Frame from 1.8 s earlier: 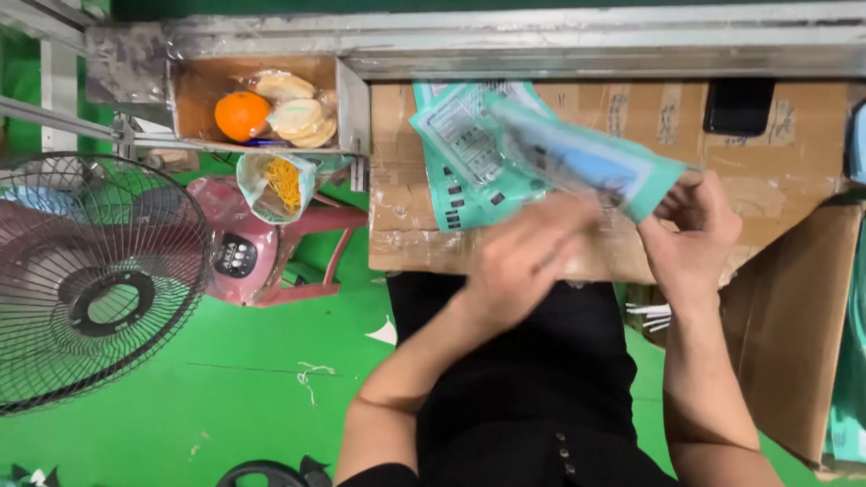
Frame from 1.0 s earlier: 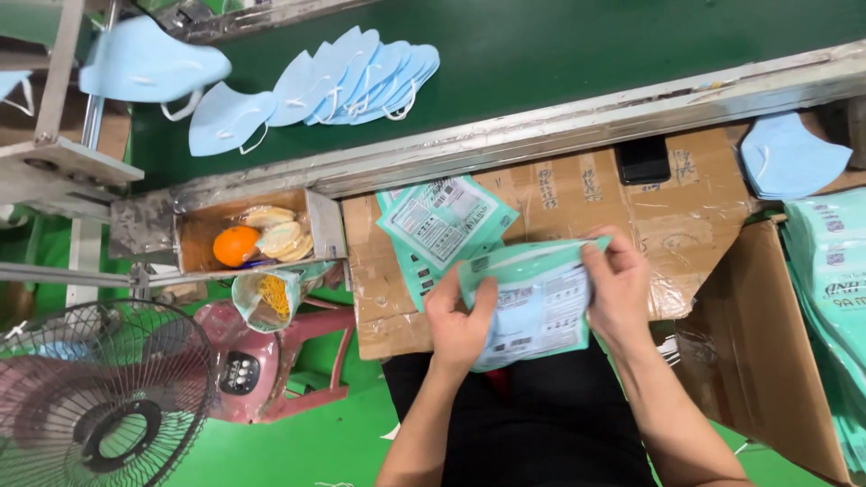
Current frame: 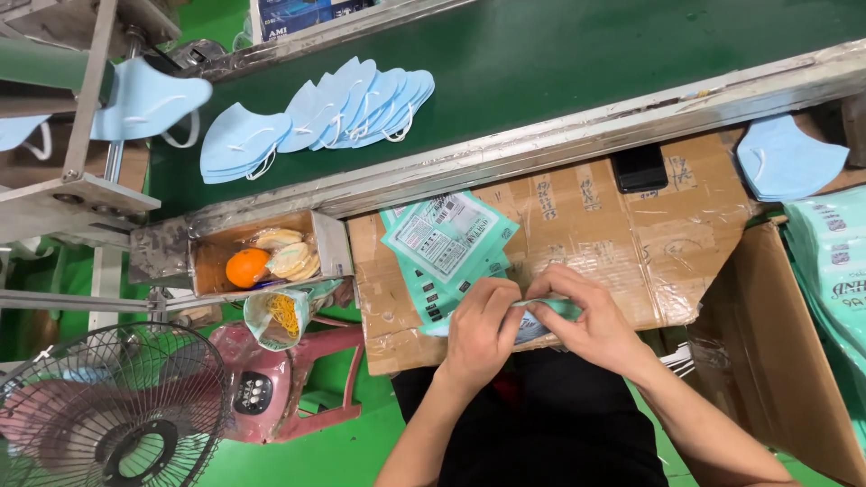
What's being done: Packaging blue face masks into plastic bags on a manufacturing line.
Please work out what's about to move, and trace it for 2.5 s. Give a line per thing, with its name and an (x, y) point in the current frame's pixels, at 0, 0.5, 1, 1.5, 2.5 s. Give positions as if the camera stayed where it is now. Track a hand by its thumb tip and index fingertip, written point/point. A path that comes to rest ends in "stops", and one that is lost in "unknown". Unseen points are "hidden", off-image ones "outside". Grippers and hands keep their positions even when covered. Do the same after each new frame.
left hand: (521, 304)/(515, 297) (484, 297)/(484, 293) (515, 311)/(510, 307) (487, 308)/(487, 303) (684, 136)/(700, 76)
right hand: (533, 309)/(534, 300) (565, 310)/(558, 297) (536, 316)/(539, 302) (551, 322)/(553, 309) (746, 234)/(742, 233)

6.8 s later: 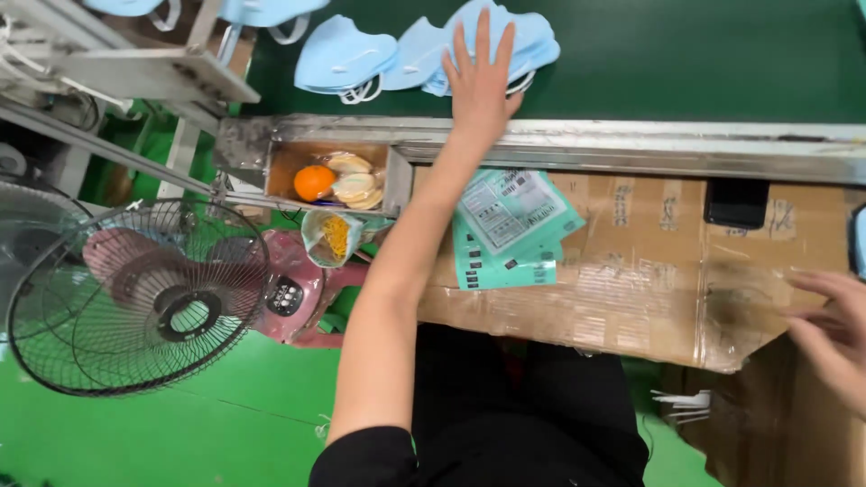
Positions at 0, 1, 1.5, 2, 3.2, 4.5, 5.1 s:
teal plastic mask bag: (517, 212) (517, 212) (517, 212) (517, 212) (534, 207) (551, 200) (550, 244)
stack of blue face masks: (490, 49) (660, 266) (663, 268) (668, 256) (562, 267) (563, 191) (549, 245)
left hand: (519, 93)/(511, 30) (635, 308)/(627, 206) (638, 302)/(642, 226) (618, 268)/(611, 213) (530, 261)/(528, 248) (563, 283)/(569, 280) (500, 256)/(500, 240)
right hand: (775, 309)/(782, 266) (646, 287)/(711, 228) (632, 296)/(715, 236) (677, 278)/(694, 258) (571, 239)/(584, 232) (574, 247)/(578, 236) (604, 251)/(622, 229)

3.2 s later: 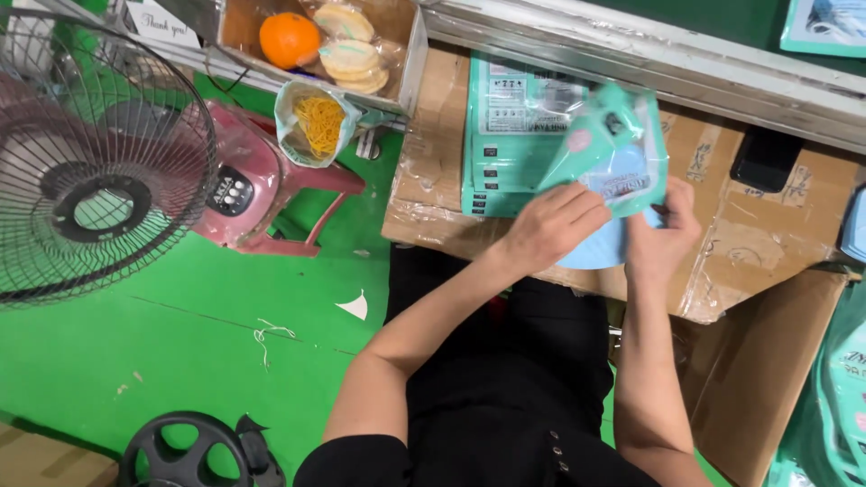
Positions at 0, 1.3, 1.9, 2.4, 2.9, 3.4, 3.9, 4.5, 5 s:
teal plastic mask bag: (606, 152) (610, 144) (634, 203) (603, 238) (583, 244) (593, 249) (549, 252) outside outside
stack of blue face masks: (605, 223) (626, 135) (651, 207) (621, 254) (602, 255) (588, 261) (574, 266) outside hidden
stack of blue face masks: hidden hidden outside outside outside outside outside outside (677, 2)
left hand: (591, 215)/(597, 201) (599, 241)/(600, 237) (602, 214)/(612, 195) (582, 221)/(586, 210) (599, 222)/(600, 220) (625, 255)/(627, 243) (536, 215)/(539, 211) (583, 31)/outside (650, 60)/(680, 26)
right hand: (624, 194)/(641, 188) (626, 204)/(631, 192) (698, 220)/(726, 198) (681, 213)/(686, 207) (638, 235)/(643, 227) (632, 252)/(638, 240) (641, 254)/(648, 245) outside (693, 209)/(746, 165)

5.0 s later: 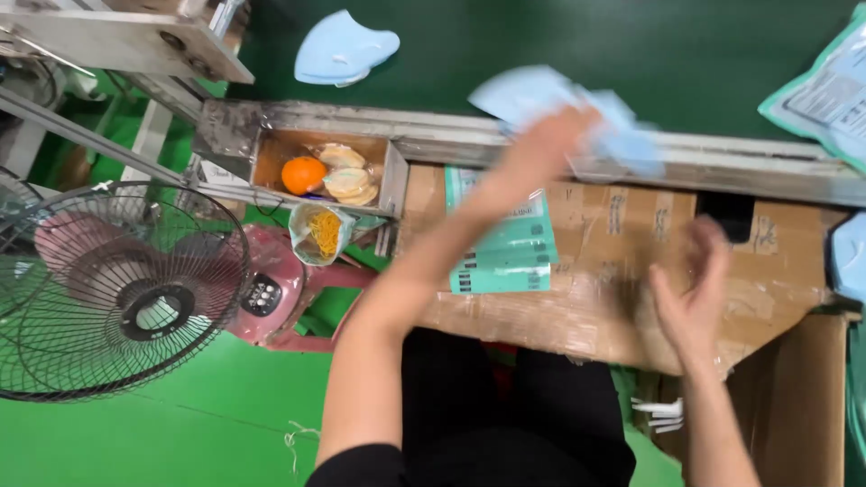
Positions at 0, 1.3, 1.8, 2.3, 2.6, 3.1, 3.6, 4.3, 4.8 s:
teal plastic mask bag: (507, 227) (507, 227) (519, 216) (538, 200) (560, 210) (575, 199) (600, 204) (622, 270) (609, 295)
stack of blue face masks: (568, 115) (645, 292) (680, 267) (556, 242) (578, 276) (592, 264) (619, 199) (625, 276) (603, 305)
left hand: (581, 150)/(597, 124) (621, 318)/(612, 251) (520, 239)/(528, 223) (534, 235)/(533, 216) (527, 233)/(523, 226) (541, 272)/(532, 251) (588, 279)/(590, 272) (565, 254)/(569, 240) (564, 265)/(568, 256)
right hand: (647, 264)/(681, 222) (633, 318)/(653, 285) (700, 285)/(716, 275) (560, 228)/(578, 204) (564, 259)/(573, 250) (591, 260)/(623, 237) (609, 267)/(601, 259) (683, 270)/(708, 247) (654, 269)/(658, 266)

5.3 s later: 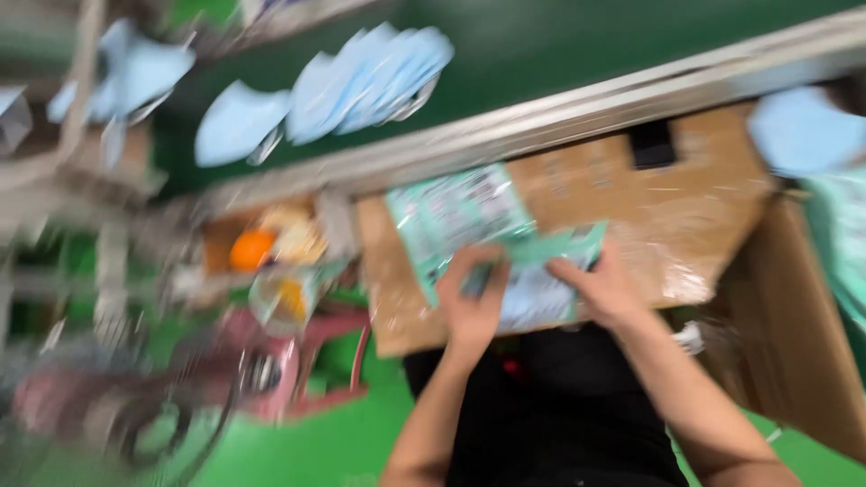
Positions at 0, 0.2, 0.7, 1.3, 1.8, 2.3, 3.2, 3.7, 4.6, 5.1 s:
teal plastic mask bag: (534, 281) (555, 215) (614, 107) (614, 107) (614, 107) (614, 107) (614, 107) (614, 107) hidden hidden
teal plastic mask bag: (467, 216) (467, 216) (467, 216) (467, 216) (467, 216) (467, 216) (438, 241) (463, 240) (487, 240) (502, 348)
stack of blue face masks: (534, 294) (548, 222) (636, 47) hidden hidden hidden hidden hidden hidden hidden
stack of blue face masks: (368, 81) (368, 81) (390, 107) (587, 244) (592, 260) (600, 250) (503, 267) (517, 280) (506, 245) (508, 345)
left hand: (497, 262)/(492, 251) (450, 194)/(423, 164) (419, 129)/(420, 104) (589, 299)/(547, 217) (589, 295)/(565, 232) (588, 281)/(559, 226) (474, 262)/(471, 260) (481, 290)/(475, 285) (554, 342)/(555, 324) (472, 367)/(469, 355)
right hand: (545, 272)/(544, 255) (568, 240)/(570, 220) (566, 233)/(576, 194) (591, 276)/(632, 204) (581, 289)/(629, 212) (593, 278)/(609, 236) (512, 251)/(518, 236) (514, 258)/(521, 247) (536, 288)/(527, 283) (542, 339)/(547, 322)

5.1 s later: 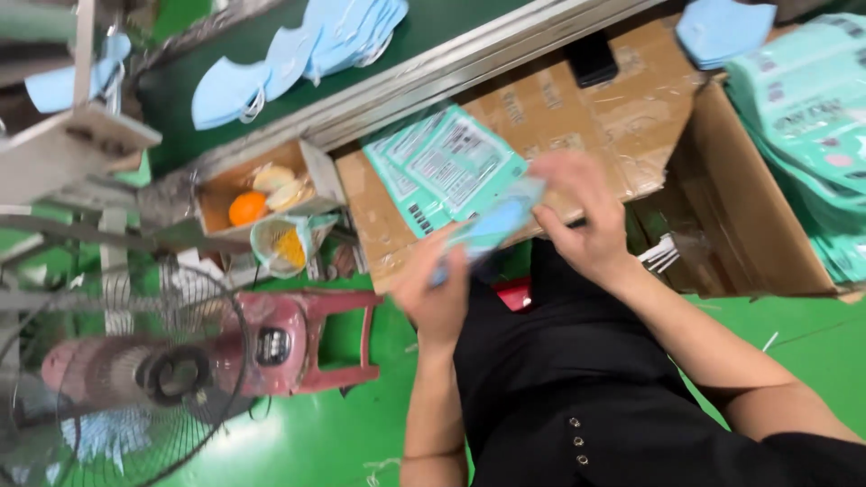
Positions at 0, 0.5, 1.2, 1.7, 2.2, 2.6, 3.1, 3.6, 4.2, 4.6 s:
teal plastic mask bag: (490, 230) (492, 237) (508, 91) outside outside hidden hidden hidden hidden hidden
stack of blue face masks: (495, 226) (494, 243) (509, 102) outside outside hidden hidden hidden hidden hidden
stack of blue face masks: (345, 30) (345, 30) (345, 30) (345, 30) outside (556, 8) (574, 69) (563, 66) (557, 69) (563, 91)
left hand: (463, 244)/(458, 231) (426, 239)/(423, 230) (453, 64)/(459, 68) (449, 53)/(441, 5) (342, 41)/(336, 5) (515, 106)/(533, 58) (563, 162)/(528, 85) (563, 150)/(537, 97) (562, 145)/(526, 89) (498, 160)/(490, 132)
right hand: (526, 211)/(528, 189) (522, 171)/(527, 169) (601, 42)/(600, 36) unknown

